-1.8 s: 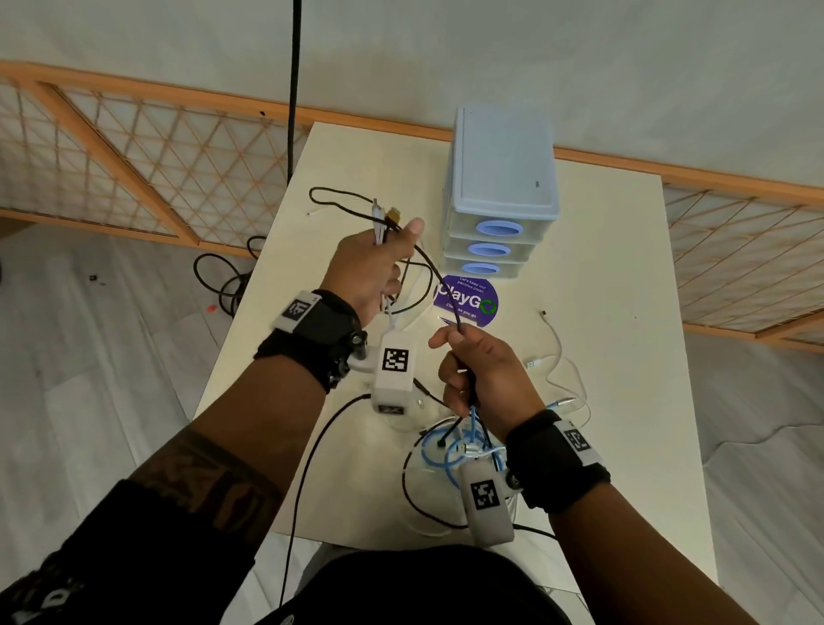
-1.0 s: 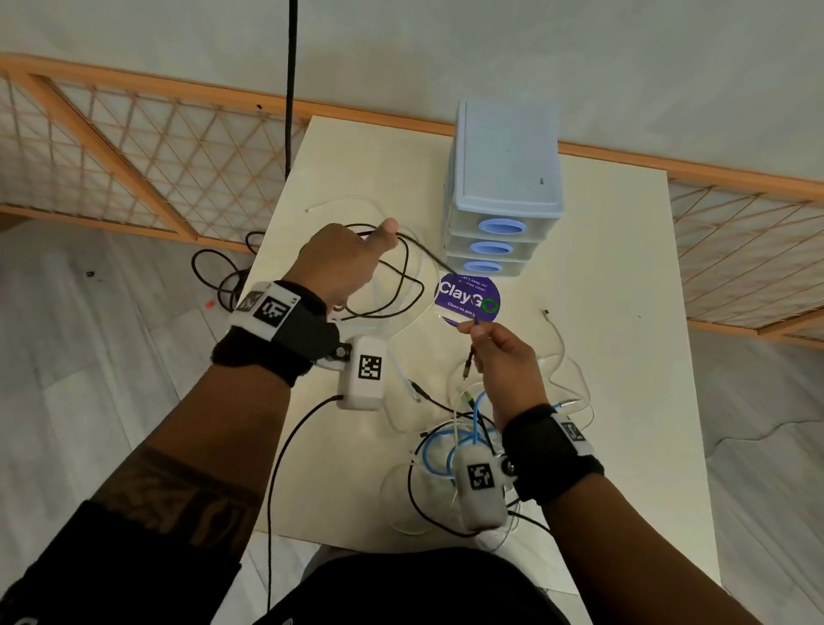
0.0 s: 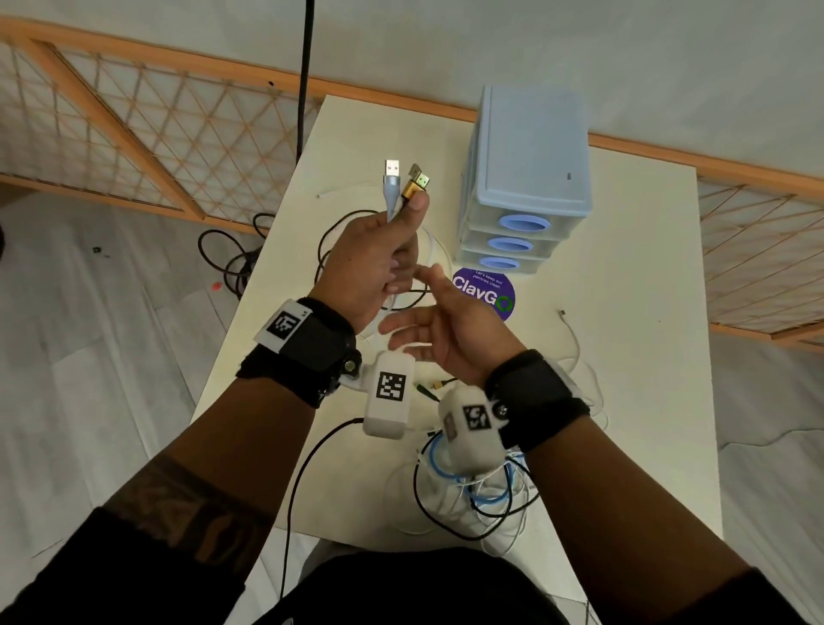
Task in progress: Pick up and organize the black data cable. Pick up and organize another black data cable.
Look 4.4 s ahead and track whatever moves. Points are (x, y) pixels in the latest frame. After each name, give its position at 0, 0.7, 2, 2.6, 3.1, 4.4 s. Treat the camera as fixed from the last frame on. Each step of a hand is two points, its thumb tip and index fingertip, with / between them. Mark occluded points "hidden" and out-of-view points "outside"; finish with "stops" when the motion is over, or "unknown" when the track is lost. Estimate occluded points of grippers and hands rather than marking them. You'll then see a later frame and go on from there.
bunch of USB cables: (397, 213) (391, 245) (414, 247) (433, 270) (423, 261) (441, 278)
black cable with green plugs: (448, 522) (448, 522) (438, 475) (497, 436) (462, 401) (484, 389)
left hand: (422, 201)/(385, 249) (403, 265)/(375, 291) (426, 243)/(430, 278) (451, 269)/(460, 298) (434, 275)/(443, 298) (469, 291)/(453, 314)
right hand: (429, 268)/(392, 284) (430, 141)/(401, 154) (460, 398)/(456, 403) (473, 306)/(476, 308) (436, 358)/(439, 361) (466, 326)/(447, 350)

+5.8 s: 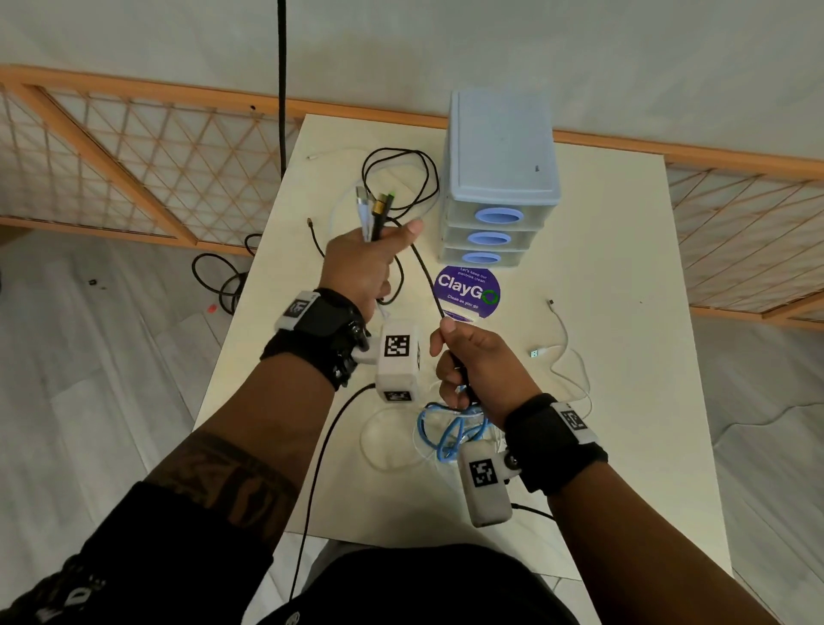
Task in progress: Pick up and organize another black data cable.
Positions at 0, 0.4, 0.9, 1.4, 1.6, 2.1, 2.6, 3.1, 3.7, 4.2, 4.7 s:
bunch of USB cables: (375, 219) (427, 260) (420, 255) (417, 263) (384, 229) (382, 229) (365, 211) (379, 228) (380, 232) (386, 236) (398, 253)
black cable with green plugs: (433, 290) (455, 322) (449, 296) (448, 266) (430, 280) (426, 287) (396, 289) (394, 259) (398, 268) (414, 272) (418, 277)
white data cable: hidden hidden hidden hidden hidden hidden hidden (450, 399) (450, 399) (450, 399) (481, 386)
left hand: (420, 226)/(403, 242) (460, 280)/(442, 296) (455, 280)/(444, 286) (454, 286)/(442, 294) (426, 236)/(415, 250) (417, 240)/(405, 257) (360, 198)/(368, 236) (388, 220)/(374, 259) (390, 228)/(374, 266) (402, 238)/(395, 266) (415, 259)/(416, 284)
right hand: (446, 318)/(438, 355) (451, 302)/(439, 339) (451, 310)/(438, 348) (450, 315)/(438, 349) (445, 324)/(433, 358) (443, 329)/(427, 351) (452, 322)/(428, 329) (416, 240)/(404, 227) (407, 239)/(406, 247) (452, 341)/(462, 348) (478, 359)/(479, 356)

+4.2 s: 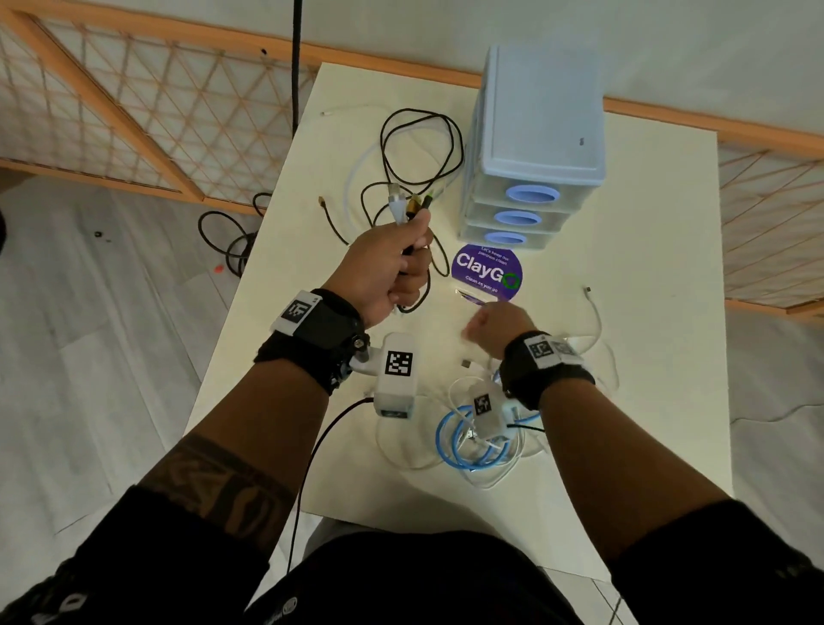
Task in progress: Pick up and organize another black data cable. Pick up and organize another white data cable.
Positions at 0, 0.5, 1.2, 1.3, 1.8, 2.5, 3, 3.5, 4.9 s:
bunch of USB cables: (407, 213) (419, 233) (435, 257) (434, 255) (436, 237) (406, 213) (447, 250) (376, 189) (393, 282)
white data cable: (463, 389) (504, 390) (483, 377) (480, 372) (461, 345) (461, 350) (488, 319) (466, 275) (424, 280)
left hand: (424, 215)/(415, 247) (437, 240)/(437, 269) (463, 275)/(463, 298) (467, 283)/(464, 298) (454, 257)/(456, 277) (437, 220)/(394, 248) (471, 262)/(421, 298) (403, 186)/(388, 248) (410, 285)/(383, 336)
right hand: (467, 325)/(476, 333) (495, 349)/(495, 346) (463, 314)/(461, 316) (458, 310)/(456, 316) (464, 341)/(445, 355) (478, 311)/(483, 353) (489, 292)/(467, 305) (480, 275)/(468, 262) (454, 181)/(411, 213)

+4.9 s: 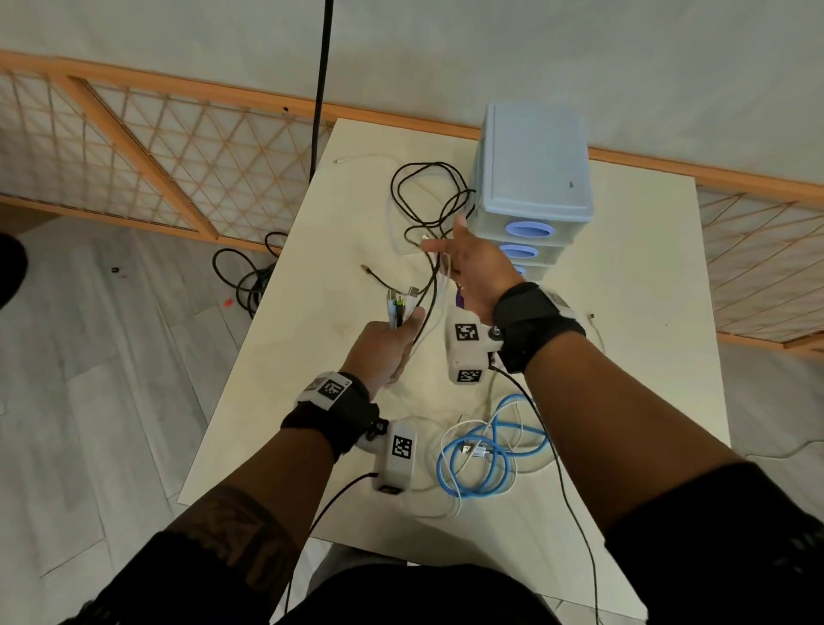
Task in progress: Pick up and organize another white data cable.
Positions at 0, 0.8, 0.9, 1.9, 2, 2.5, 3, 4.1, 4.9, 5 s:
bunch of USB cables: (404, 307) (408, 277) (406, 278) (413, 285) (401, 275) (430, 303) (413, 278) (375, 260) (416, 278) (426, 285)
white data cable: (438, 296) (436, 343) (437, 346) hidden hidden hidden hidden hidden hidden hidden
white data cable: (431, 490) (410, 492) (409, 501) (409, 467) (405, 465) (461, 415) (445, 379) (432, 343) (455, 333) (452, 323)
left hand: (420, 310)/(395, 357) (423, 268)/(394, 315) (423, 272)/(394, 318) (419, 279)/(424, 323) (403, 266)/(411, 307) (450, 316)/(437, 354) (440, 292)/(416, 311) (399, 252)/(405, 271) (450, 288)/(437, 305) (460, 306)/(448, 317)
right hand: (459, 217)/(420, 246) (426, 426)/(429, 429) (436, 415)/(438, 422) (432, 364)/(422, 393) (436, 373)/(428, 407) (487, 336)/(472, 348) (457, 337)/(446, 349) (458, 345)/(442, 359) (455, 334)/(433, 326) (453, 329)/(432, 311)

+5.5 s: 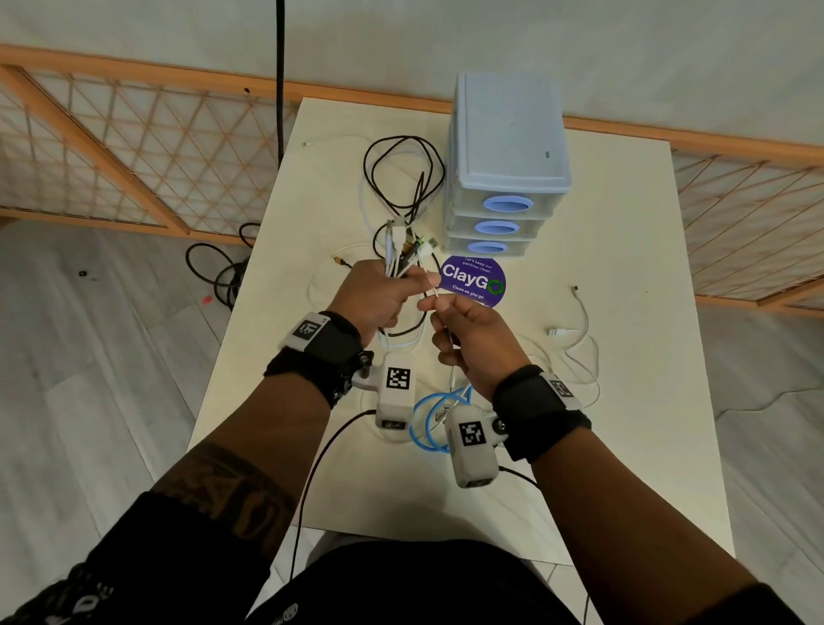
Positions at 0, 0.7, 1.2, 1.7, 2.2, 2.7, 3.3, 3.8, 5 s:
bunch of USB cables: (403, 253) (369, 230) (355, 212) (381, 202) (372, 211) (400, 233) (409, 234) (422, 252) (422, 247)
white data cable: (431, 286) (426, 216) (415, 215) hidden hidden hidden hidden hidden hidden
white data cable: (579, 350) (579, 350) (579, 350) (579, 350) (569, 337) (534, 349) (471, 296) (456, 289) (480, 313)
left hand: (435, 275)/(422, 284) (369, 223)/(386, 253) (363, 215)/(373, 240) (384, 202)/(396, 235) (370, 210)/(389, 235) (387, 217)/(412, 256) (416, 226)/(423, 270) (441, 271)/(426, 300) (446, 263)/(426, 298)
right hand: (440, 304)/(419, 311) (428, 240)/(425, 223) (469, 330)/(450, 332) (495, 354)/(474, 353) (560, 352)/(555, 333) (542, 356)/(525, 342) (461, 280)/(454, 270) (429, 290)/(426, 294) (487, 287)/(487, 305)

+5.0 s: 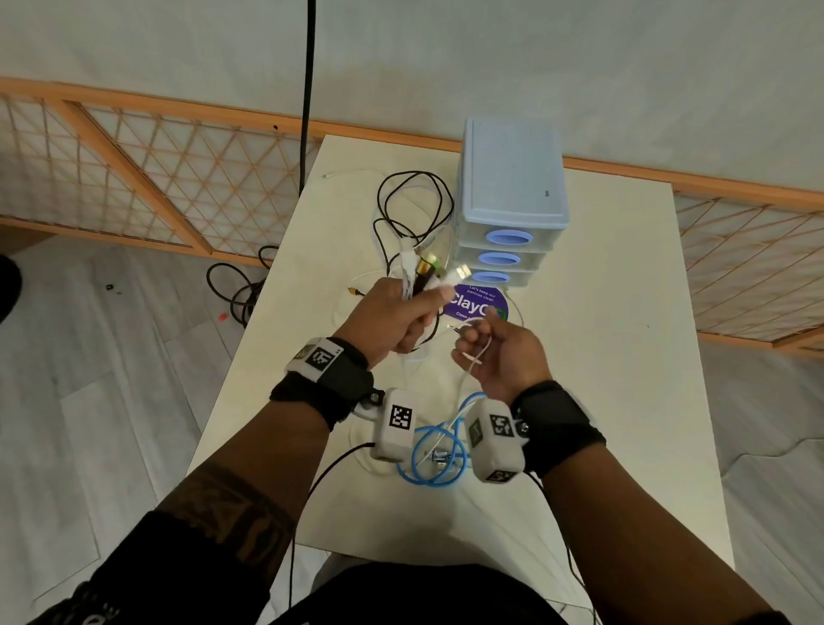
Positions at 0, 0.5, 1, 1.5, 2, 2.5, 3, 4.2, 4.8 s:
bunch of USB cables: (424, 274) (387, 254) (403, 251) (370, 243) (367, 246) (382, 252) (387, 263) (385, 240) (421, 273)
white data cable: (474, 338) (439, 304) (442, 295) (429, 266) (429, 287) hidden hidden hidden hidden
white data cable: (487, 377) (487, 377) (487, 377) (487, 377) (487, 377) (523, 360) (516, 360) (450, 355) (456, 313)
left hand: (445, 290)/(425, 322) (407, 255)/(414, 274) (422, 259)/(432, 275) (387, 243)/(397, 277) (381, 244)/(387, 281) (398, 248)/(398, 289) (404, 259)/(394, 296) (388, 240)/(394, 278) (444, 271)/(440, 305)
right hand: (486, 315)/(484, 331) (456, 313)/(433, 323) (450, 317)/(433, 321) (444, 266)/(422, 256) (466, 325)/(459, 319) (520, 355)/(547, 345) (519, 350)/(523, 361) (459, 352)/(469, 372) (468, 325)/(455, 343)

